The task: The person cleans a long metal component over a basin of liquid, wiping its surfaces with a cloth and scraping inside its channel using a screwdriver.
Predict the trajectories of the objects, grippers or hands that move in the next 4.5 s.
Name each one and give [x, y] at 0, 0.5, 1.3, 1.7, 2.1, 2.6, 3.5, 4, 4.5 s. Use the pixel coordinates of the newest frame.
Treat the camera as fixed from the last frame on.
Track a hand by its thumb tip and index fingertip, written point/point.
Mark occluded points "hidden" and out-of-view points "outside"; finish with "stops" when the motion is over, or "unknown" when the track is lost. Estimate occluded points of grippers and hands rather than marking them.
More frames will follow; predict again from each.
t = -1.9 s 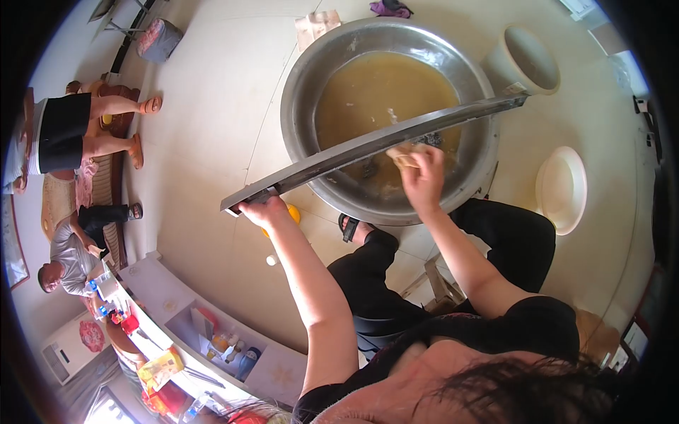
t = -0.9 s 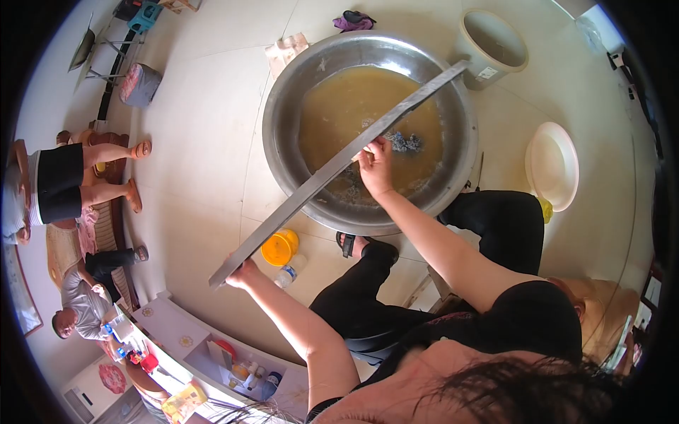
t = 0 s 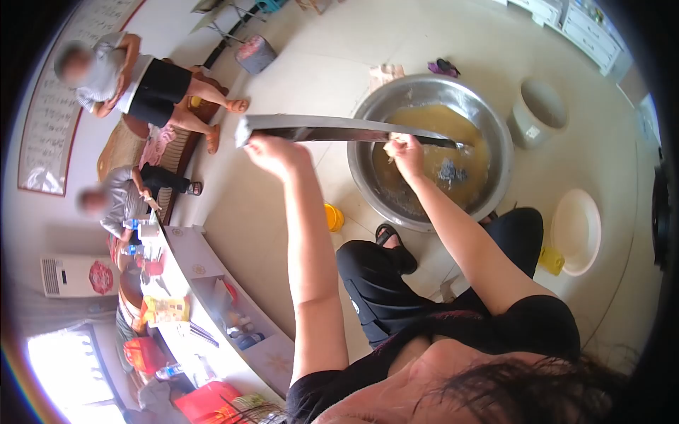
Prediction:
long metal channel tray: [371, 130] [391, 121] [339, 142] [333, 147] [366, 146] [421, 144] [416, 137] [414, 139] [409, 140]
beige wiping cloth: [394, 146] [358, 133] [378, 157] [372, 154] [391, 150] [431, 175] [419, 181] [448, 148] [445, 144]
left hand: [249, 132]/[253, 120] [318, 118]/[305, 104] [306, 159]/[303, 152] [275, 180]/[269, 170] [309, 199]/[311, 177] [412, 226]/[410, 217] [405, 211]/[414, 208] [402, 208]/[414, 206] [394, 188]/[414, 197]
right hand: [393, 139]/[394, 137] [359, 120]/[366, 114] [385, 127]/[374, 131] [381, 118]/[370, 118] [390, 117]/[385, 120] [429, 148]/[423, 157] [418, 171]/[419, 173] [450, 130]/[447, 129] [449, 127]/[446, 134]

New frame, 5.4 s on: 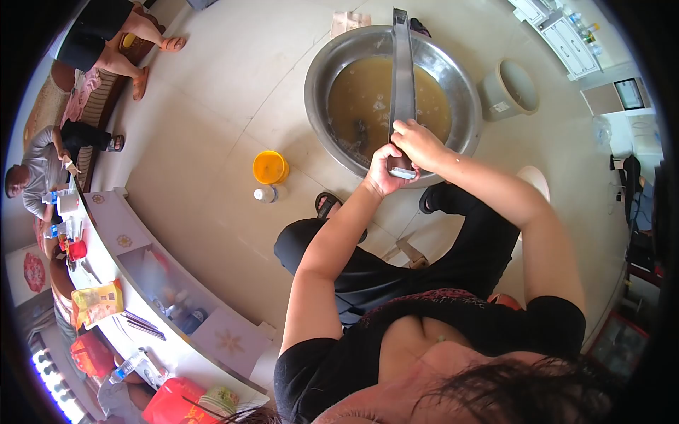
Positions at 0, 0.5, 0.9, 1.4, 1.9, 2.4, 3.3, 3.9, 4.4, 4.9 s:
long metal channel tray: [403, 87] [398, 89] [398, 87] [399, 94] [393, 102] [394, 104] [392, 105] [396, 106] [390, 103] [396, 94]
beige wiping cloth: [415, 126] [401, 146] [434, 119] [410, 167] [395, 185] [389, 183] [389, 170] [401, 164] [406, 149] [430, 128]
left hand: [398, 151]/[414, 147] [389, 157]/[413, 154] [411, 172]/[427, 161] [411, 179]/[416, 168] [388, 143]/[408, 155] [394, 153]/[406, 165] [385, 146]/[405, 156] [401, 146]/[416, 155] [395, 145]/[409, 153] [399, 132]/[413, 142]
right hand: [402, 146]/[401, 143] [404, 142]/[401, 140] [433, 102]/[431, 101] [414, 170]/[412, 160] [397, 197]/[393, 182] [394, 202]/[392, 196] [395, 174]/[398, 174] [414, 173]/[409, 170] [415, 157]/[410, 153] [439, 119]/[435, 117]

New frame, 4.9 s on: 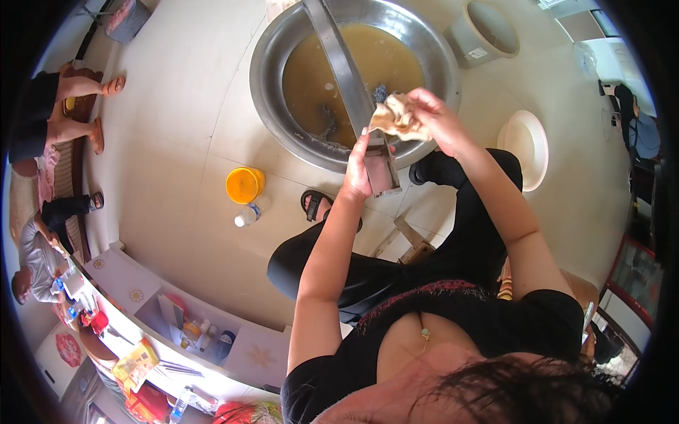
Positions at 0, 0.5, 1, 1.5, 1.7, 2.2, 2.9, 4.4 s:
long metal channel tray: [348, 83] [349, 78] [358, 64] [352, 54] [346, 50] [359, 53] [343, 79] [374, 99]
beige wiping cloth: [399, 118] [376, 56] [380, 116] [372, 122] [368, 119] [391, 108] [377, 129] [395, 162]
red-handled screwdriver: hidden hidden hidden [448, 154] [449, 153] [494, 132] [441, 146] [408, 136]
left hand: [363, 131]/[383, 136] [356, 126]/[386, 139] [384, 139]/[394, 128] [376, 144]/[383, 138] [374, 138]/[376, 131] [364, 107]/[403, 111] [363, 135]/[402, 142] [395, 171]/[412, 176]
right hand: [408, 104]/[402, 102] [399, 66]/[396, 61] [426, 144]/[422, 141] [439, 170]/[444, 175] [438, 165]/[443, 168] [510, 159]/[509, 138] [473, 165]/[461, 141] [387, 90]/[403, 97]

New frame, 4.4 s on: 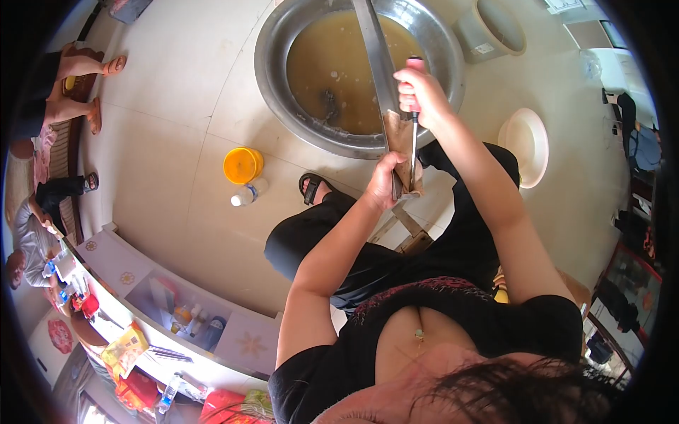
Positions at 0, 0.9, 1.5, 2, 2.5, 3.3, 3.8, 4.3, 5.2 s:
long metal channel tray: [383, 79] [378, 78] [366, 62] [366, 65] [366, 63] [351, 61] [346, 57] stops
beige wiping cloth: [401, 143] [399, 139] [398, 108] [400, 121] [396, 122] [392, 115] [389, 124] [385, 117] [397, 113]
red-handled screwdriver: [415, 119] [443, 137] [433, 154] [446, 129] [449, 135] [477, 140] [453, 165] [467, 164] [440, 148]
left hand: [400, 152]/[417, 159] [397, 145]/[407, 139] [398, 128]/[406, 127] [394, 133]/[403, 130] [389, 126]/[400, 122] [371, 111]/[390, 101] [371, 113]/[387, 110] [352, 101]/[387, 96] [398, 135]/[398, 113]
right hand: [397, 72]/[412, 80] [449, 88]/[457, 98] [442, 150]/[451, 153] [440, 103]/[448, 111] [471, 134]/[482, 135] [525, 129]/[525, 146] [473, 174]/[481, 184] [500, 193]/[504, 200] [465, 181]/[456, 158]

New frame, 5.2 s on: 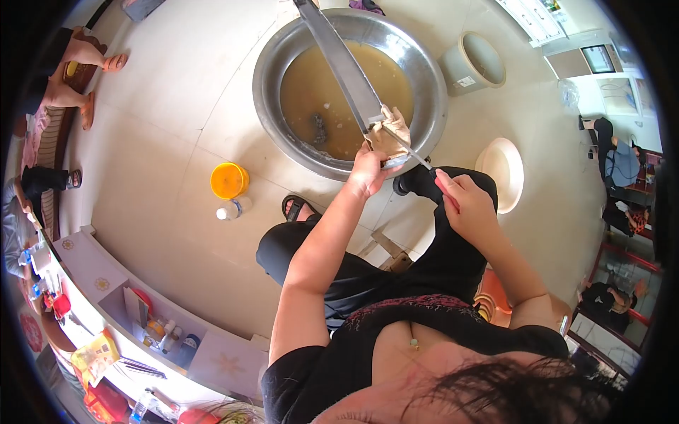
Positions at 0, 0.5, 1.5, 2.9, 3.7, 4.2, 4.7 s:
long metal channel tray: [348, 76] [334, 75] [312, 94] stops
beige wiping cloth: [388, 134] [368, 141] [354, 168] stops
red-handled screwdriver: [426, 165] [403, 175] [389, 189] [389, 186] [392, 189] [390, 180] [390, 182]
left hand: [387, 155]/[387, 135] [367, 157]/[357, 147] [352, 187]/[348, 171] [347, 182]/[331, 161] [344, 181]/[332, 157] [345, 182]/[334, 159] [347, 183]/[340, 160]
right hand: [449, 194]/[442, 173] [419, 200]/[413, 181] [409, 202]/[395, 190] [407, 197]/[397, 185] [408, 204]/[397, 188] [414, 190]/[401, 179] [405, 191]/[393, 179]

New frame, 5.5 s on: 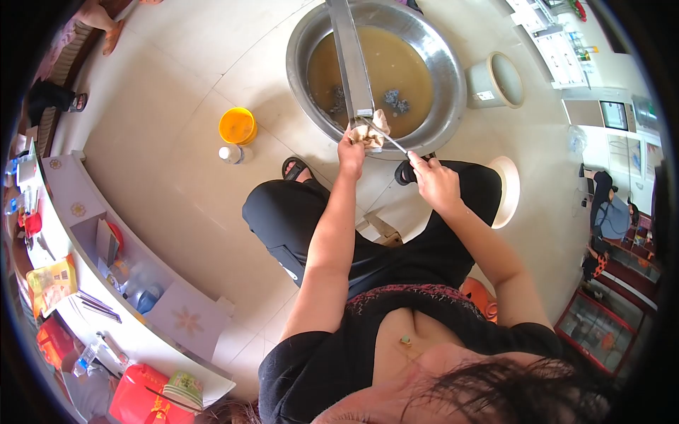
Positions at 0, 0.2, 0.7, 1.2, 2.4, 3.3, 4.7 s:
long metal channel tray: [350, 60] [350, 62] [357, 59] [356, 58] [362, 61] stops
beige wiping cloth: [370, 130] [370, 131] [379, 129] [376, 130] [383, 132] stops
red-handled screwdriver: [405, 152] [402, 153] [411, 154] [406, 156] [415, 153] [421, 161] [441, 146]
left hand: [361, 144]/[360, 123] [362, 146]/[362, 125] [369, 144]/[363, 120] [364, 141]/[361, 120] [370, 146]/[370, 128] [375, 148]/[370, 121] [378, 145]/[374, 120]
right hand: [418, 168]/[413, 153] [412, 169]/[407, 153] [422, 172]/[418, 156] [413, 173]/[411, 155] [425, 167]/[419, 153] [425, 178]/[424, 160] [442, 169]/[450, 149]

